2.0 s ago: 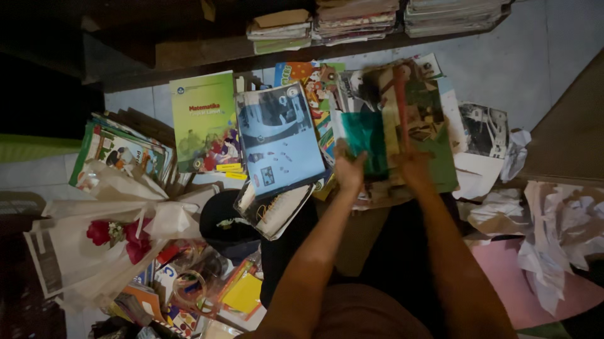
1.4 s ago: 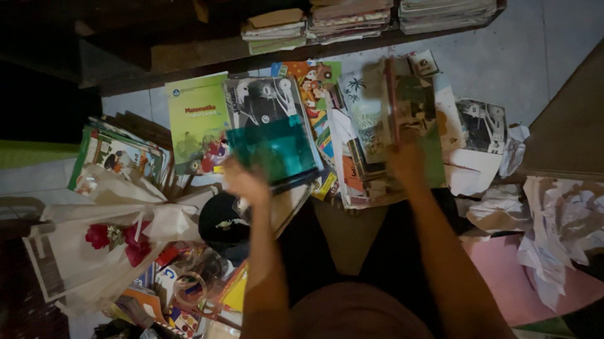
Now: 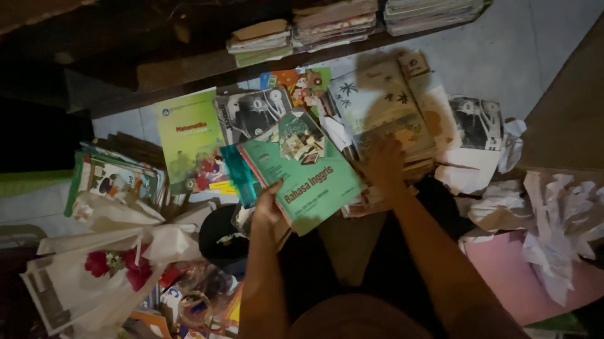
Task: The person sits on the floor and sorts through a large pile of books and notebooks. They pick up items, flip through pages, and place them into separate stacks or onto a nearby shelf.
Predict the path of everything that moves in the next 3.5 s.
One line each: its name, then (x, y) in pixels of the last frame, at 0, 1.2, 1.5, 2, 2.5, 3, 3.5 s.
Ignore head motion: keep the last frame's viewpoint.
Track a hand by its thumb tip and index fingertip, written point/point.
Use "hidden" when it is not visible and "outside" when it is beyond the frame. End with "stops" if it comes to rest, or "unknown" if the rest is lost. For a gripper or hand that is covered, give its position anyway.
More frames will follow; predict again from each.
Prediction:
green Bahasa Inggris textbook: (302, 171) (301, 184) (296, 185) (299, 168) (288, 163) (265, 180) (265, 180)
white and orange Bahasa Inggris workbook: hidden hidden hidden hidden (352, 167) (377, 163) (372, 133)
notebook with palm tree beach cover: (379, 105) (368, 134) (366, 144) (351, 110) stops
left hand: (279, 179)/(285, 176) (277, 193)/(282, 187) (274, 190)/(275, 182) (276, 170)/(270, 160) (290, 170)/(278, 161) (318, 176)/(324, 154) (341, 173)/(341, 168)
right hand: (356, 162)/(374, 136) (356, 205)/(358, 176) (349, 223)/(351, 185) (356, 206)/(353, 180) (361, 199)/(365, 184) (355, 246)/(340, 224) (348, 187)/(352, 166)

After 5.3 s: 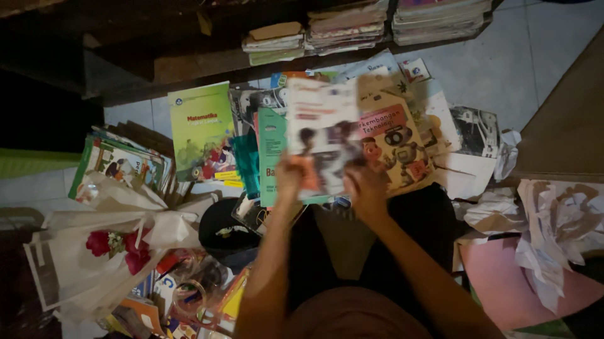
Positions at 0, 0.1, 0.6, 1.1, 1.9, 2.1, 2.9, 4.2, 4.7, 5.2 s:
white and orange Bahasa Inggris workbook: (326, 137) (300, 150) (298, 154) (290, 155) hidden hidden hidden hidden hidden hidden
pink Perkembangan Teknologi robot book: (389, 141) (382, 140) (379, 137) (353, 137) (292, 155) stops
sheaf of white printed papers: hidden hidden hidden (402, 141) (382, 129) (368, 133) (319, 156) (214, 137) stops
lime green pineapple cartoon notebook: hidden hidden hidden hidden (357, 163) (357, 163) (357, 163) (366, 152) (372, 154) (385, 118)
left hand: (294, 160)/(300, 161) (272, 168)/(274, 161) (277, 175)/(268, 163) (337, 154)/(329, 152) (275, 165)/(261, 157) (336, 159)/(332, 151) (289, 168)/(282, 153) (365, 168)/(357, 160) (353, 165)/(352, 159) (319, 162)/(320, 152)
right hand: (346, 183)/(351, 170) (348, 180)/(361, 158) (355, 182)/(366, 161) (347, 188)/(347, 173) (376, 176)/(377, 160) (361, 186)/(357, 171) (357, 171)/(358, 169) (365, 184)/(369, 165) (402, 166)/(405, 158) (426, 143)/(429, 132)

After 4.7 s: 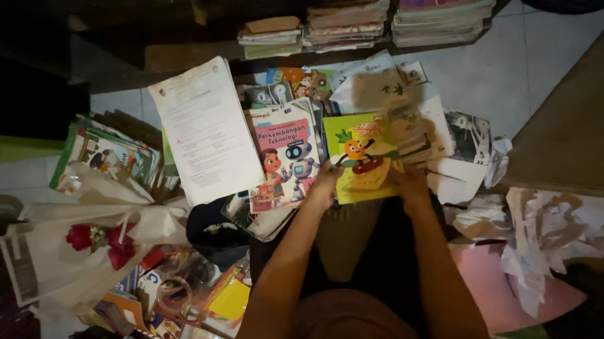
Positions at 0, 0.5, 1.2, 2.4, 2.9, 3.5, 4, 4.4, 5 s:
lime green pineapple cartoon notebook: (362, 156) (377, 122) (352, 129) (364, 142) (358, 147) (353, 155) (328, 165) (179, 145) (176, 144)
left hand: (344, 167)/(343, 161) (310, 163)/(312, 153) (361, 152)/(366, 150) (331, 152)/(340, 148) (365, 158)/(366, 156) (366, 173)/(371, 166) (305, 173)/(293, 160) (207, 182)/(196, 169) (262, 187)/(257, 188)
right hand: (392, 169)/(394, 161) (416, 147)/(419, 137) (385, 172)/(387, 161) (406, 153)/(394, 150) (388, 166)/(388, 154) (373, 173)/(377, 162) (346, 180)/(348, 171) (240, 166)/(234, 159) (318, 178)/(327, 174)

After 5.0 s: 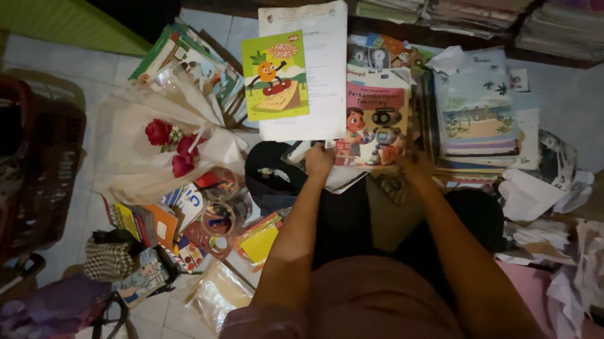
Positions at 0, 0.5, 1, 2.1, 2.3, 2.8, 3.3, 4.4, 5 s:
pink Perkembangan Teknologi robot book: (375, 120) (385, 140) (421, 136) (506, 127) (495, 125) (489, 146) (471, 134) (461, 134) (557, 48)
left hand: (336, 148)/(328, 148) (354, 158)/(346, 154) (390, 158)/(389, 131) (477, 119)/(472, 106) (477, 121)/(474, 109) (463, 124)/(465, 110) (448, 123)/(453, 107) (469, 126)/(471, 108) (561, 45)/(546, 33)
right hand: (396, 155)/(404, 153) (409, 177)/(405, 171) (459, 184)/(470, 156) (543, 128)/(564, 101) (524, 108)/(567, 72) (531, 98)/(555, 71) (498, 118)/(529, 88) (522, 141)/(520, 133) outside

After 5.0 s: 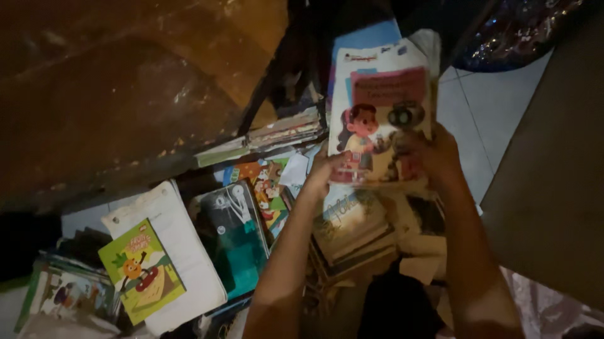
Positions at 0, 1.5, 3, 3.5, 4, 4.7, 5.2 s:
pink Perkembangan Teknologi robot book: (382, 115) (379, 76) stops
notebook with palm tree beach cover: (347, 207) (347, 207) (345, 228) (339, 228) (360, 223) (362, 208) (363, 225)
pale pink notebook: hidden hidden (313, 233) (313, 233) (327, 235) (355, 207) (338, 209)
left hand: (348, 153)/(341, 138) (310, 163)/(314, 155) (329, 272)/(328, 256) (328, 268)/(325, 250) (323, 276)/(320, 261) (331, 263)/(318, 252) (330, 255)/(330, 249)
right hand: (409, 135)/(412, 123) (360, 125)/(365, 106) (328, 261)/(338, 238) (334, 267)/(338, 244) (346, 256)/(354, 239) (379, 240)/(383, 225) (340, 252)/(338, 242)

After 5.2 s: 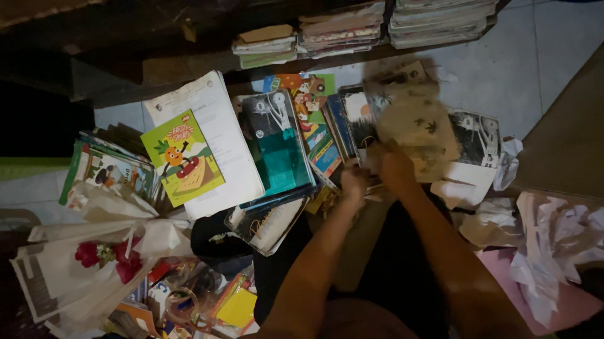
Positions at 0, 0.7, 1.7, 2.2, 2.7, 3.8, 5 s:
notebook with palm tree beach cover: (415, 127) (405, 124) (410, 125) (404, 124) (411, 123) (433, 78) (408, 122)
pale pink notebook: (394, 108) (368, 112) hidden hidden hidden hidden hidden
left hand: (364, 167)/(364, 162) (373, 171)/(371, 157) (367, 169)/(373, 169) (362, 171)/(364, 165) (363, 164)/(355, 158) (362, 157)/(352, 153) (368, 144)/(372, 143)
right hand: (380, 159)/(379, 150) (372, 151)/(379, 134) (361, 158)/(373, 147) (379, 152)/(383, 139) (390, 148)/(392, 139) (422, 128)/(425, 100) (377, 155)/(373, 127)

